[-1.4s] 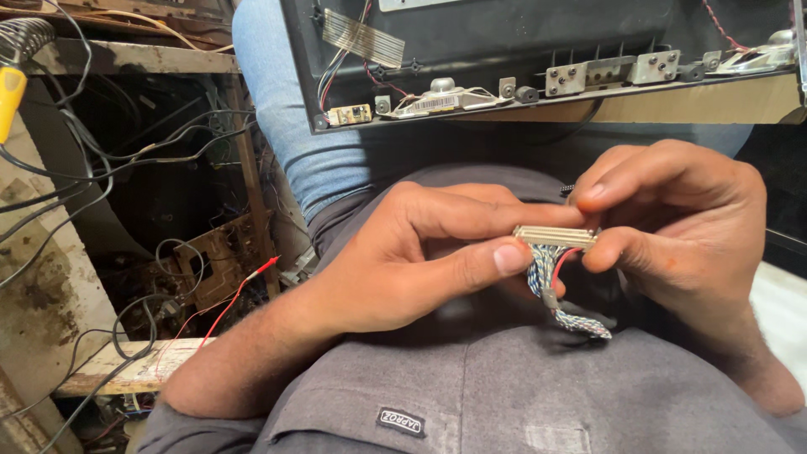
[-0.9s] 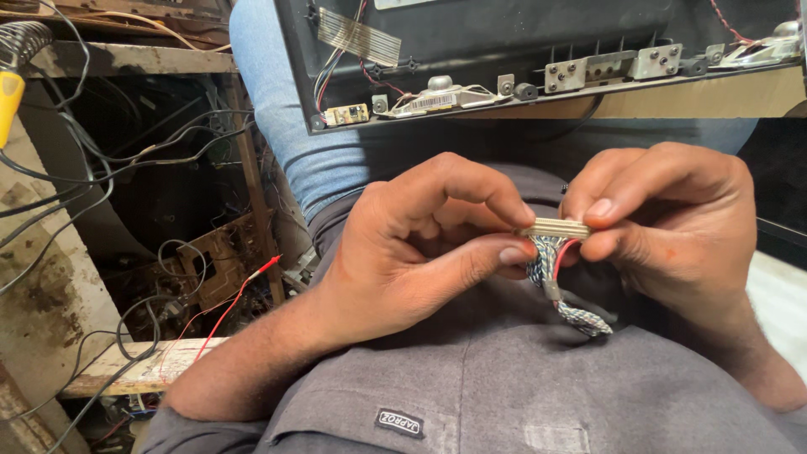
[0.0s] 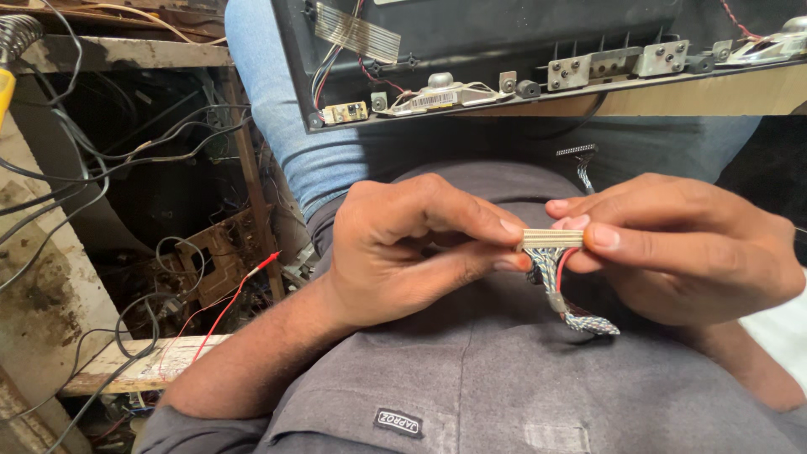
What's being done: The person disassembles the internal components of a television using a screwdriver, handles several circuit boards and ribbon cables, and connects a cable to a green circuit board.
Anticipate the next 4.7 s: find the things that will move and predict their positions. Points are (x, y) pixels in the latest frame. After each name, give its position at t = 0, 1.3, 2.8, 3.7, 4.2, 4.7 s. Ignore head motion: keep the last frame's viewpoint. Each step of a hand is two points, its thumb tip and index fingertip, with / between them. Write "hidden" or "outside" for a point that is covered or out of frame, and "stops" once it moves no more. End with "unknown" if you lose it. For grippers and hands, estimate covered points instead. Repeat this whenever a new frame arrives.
gray sleeved display cable with white connector: (556, 295) (565, 300) (497, 240) (532, 257) (365, 258) hidden
dark sleeved display cable with white and black connectors: (586, 180) (575, 166) outside (651, 168) (519, 195) (760, 0)
left hand: (499, 253)/(496, 236) (516, 277)/(495, 261) (302, 110)/(291, 105) (480, 204)/(501, 193) (301, 150)/(370, 124) unknown
right hand: (563, 251)/(590, 226) (560, 273)/(601, 244) outside (593, 223)/(612, 176) (528, 216)/(520, 180) (795, 111)/(738, 116)

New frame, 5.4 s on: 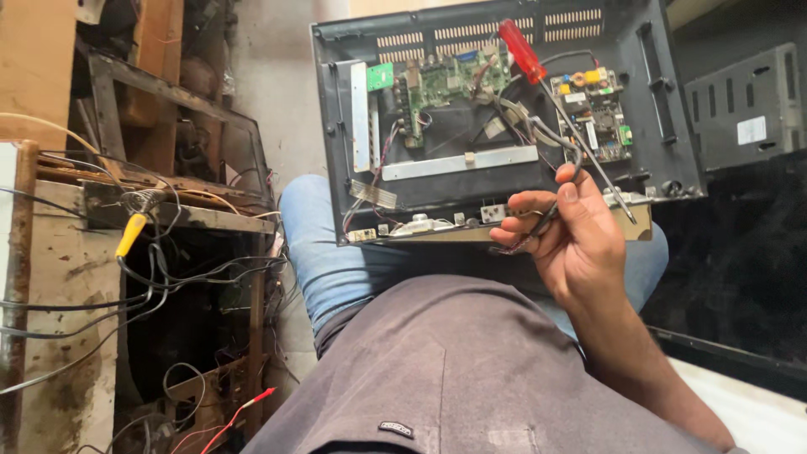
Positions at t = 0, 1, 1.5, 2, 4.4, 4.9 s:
dark sleeved display cable with white and black connectors: (555, 208) (431, 201) (324, 199) (319, 173) (410, 88) (383, 109)
green main circuit board: (451, 83) (451, 83) (445, 111) (449, 110) (443, 129) (450, 136)
left hand: (142, 233)/(122, 219) (430, 239)/(440, 215) (399, 189)/(393, 176) (395, 174)/(392, 162) (415, 95)/(413, 83) unknown
right hand: (575, 186)/(561, 176) (416, 248)/(416, 222) (438, 127)/(441, 83) (451, 123)/(447, 86) (467, 146)/(472, 95) (475, 148)/(482, 112)

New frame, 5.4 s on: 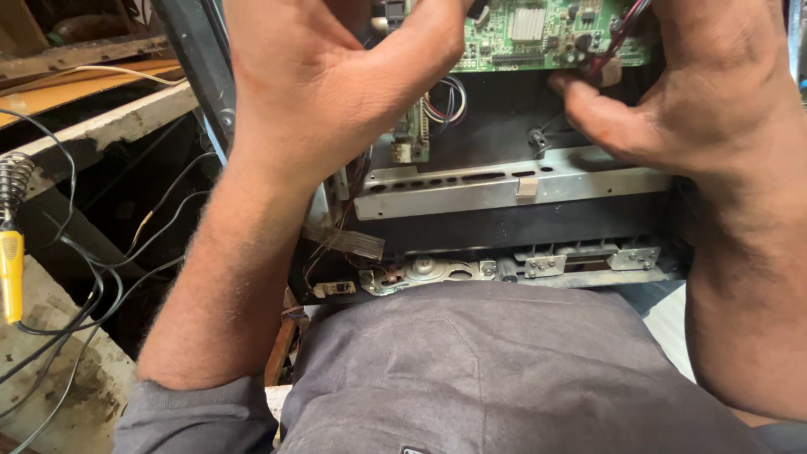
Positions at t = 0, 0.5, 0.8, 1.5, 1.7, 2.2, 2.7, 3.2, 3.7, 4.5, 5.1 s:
dark sleeved display cable with white and black connectors: (339, 118) (293, 163) (300, 183) (308, 183) (312, 179) (279, 170) (277, 173) (308, 93) (299, 101) (299, 103) (331, 115)
green main circuit board: (530, 35) (502, 87) (506, 136) (510, 134) (506, 133) (496, 125) (493, 75) outside outside (464, 5) (483, 13)
left hand: outside/(439, 16) (456, 220)/(443, 206) (426, 227)/(419, 209) (422, 222)/(420, 204) (420, 220)/(418, 201) (411, 218)/(381, 198) (441, 194)/(430, 173) (478, 93)/(461, 73) (476, 86)/(460, 74) (482, 83)/(459, 75) (507, 100)/(474, 71)
right hand: (602, 72)/(615, 13) (616, 90)/(589, 40) (518, 187)/(514, 154) (521, 181)/(517, 150) (533, 169)/(515, 145) (532, 166)/(521, 130) (559, 105)/(550, 56) outside outside outside/(553, 8) (529, 69)/outside

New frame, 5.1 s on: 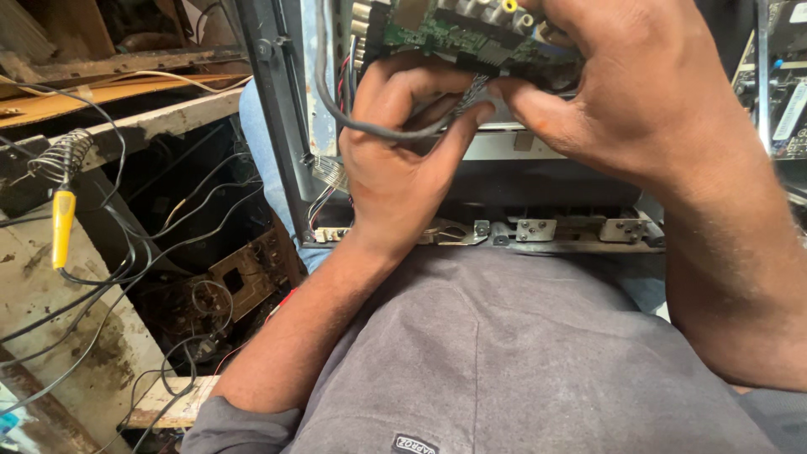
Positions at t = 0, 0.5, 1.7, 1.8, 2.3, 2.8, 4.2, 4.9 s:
dark sleeved display cable with white and black connectors: (338, 116) (433, 155) (335, 18) (333, 19) hidden hidden hidden hidden
green main circuit board: (473, 35) (475, 65) (512, 83) (511, 84) (515, 72) (520, 75) (522, 85) (516, 96)
left hand: (492, 110)/(464, 84) (384, 114)/(393, 11) (450, 83)/(463, 49) (452, 79)/(461, 49) (437, 80)/(469, 20) (439, 85)/(480, 17) (449, 82)/(469, 51) (456, 87)/(445, 88)
right hand: (514, 85)/(517, 17) (517, 82)/(515, 65) (520, 95)/(513, 71) (519, 94)/(512, 69) (520, 98)/(517, 64) (523, 98)/(518, 61) (511, 101)/(515, 62) (506, 105)/(531, 81)

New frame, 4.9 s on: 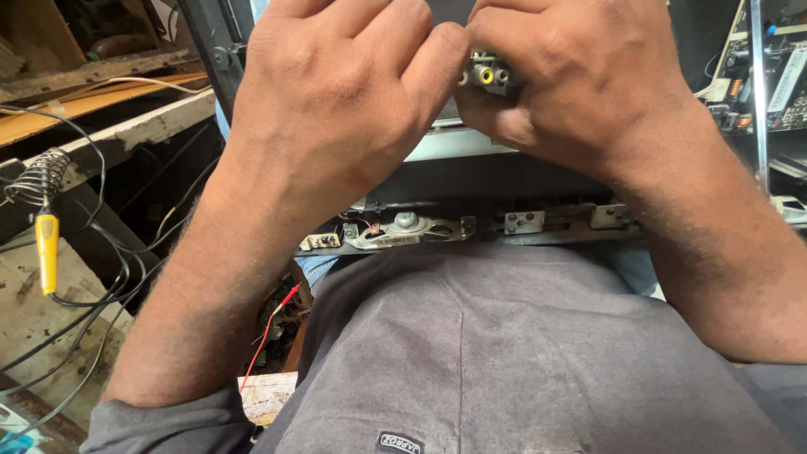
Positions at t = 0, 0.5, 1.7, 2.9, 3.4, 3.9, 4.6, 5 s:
dark sleeved display cable with white and black connectors: hidden hidden (276, 27) hidden (549, 111) (533, 31) outside outside
green main circuit board: (484, 72) (487, 62) (448, 101) hidden hidden outside (479, 55) (483, 43)
left hand: (417, 67)/(405, 70) (413, 61)/(415, 52) (396, 119)/(404, 100) (337, 133)/(355, 113) (542, 184)/(531, 169) (523, 82)/(529, 57) outside (500, 67)/(496, 28)
right hand: (478, 83)/(500, 55) (501, 78)/(496, 46) (488, 155)/(478, 49) unknown

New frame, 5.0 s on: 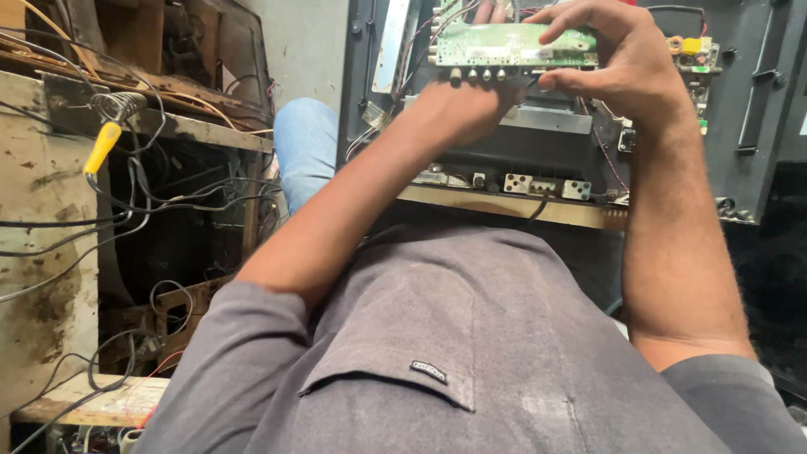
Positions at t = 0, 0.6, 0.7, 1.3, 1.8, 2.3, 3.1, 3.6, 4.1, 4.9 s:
dark sleeved display cable with white and black connectors: (517, 13) (527, 10) (527, 9) outside (503, 3) (506, 4) (504, 6) (502, 12) stops
green main circuit board: (508, 45) (520, 51) (516, 52) (488, 66) (481, 62) (487, 59) (484, 57) (484, 58) (485, 55) (486, 49)
left hand: (502, 98)/(503, 77) (397, 73)/(398, 41) (396, 69)/(396, 37) (417, 30)/(396, 0) (397, 35)/(395, 31) (400, 31)/(396, 27) (400, 17)/(400, 9) (398, 18)/(401, 11) (399, 18)/(402, 11) (445, 48)/outside
right hand: (538, 91)/(545, 48) (544, 95)/(550, 47) (543, 94)/(548, 49) (508, 110)/(517, 67) (505, 109)/(516, 69) (512, 109)/(530, 68) (507, 107)/(522, 62) (508, 107)/(525, 66) (508, 105)/(525, 58) (503, 101)/(515, 49)

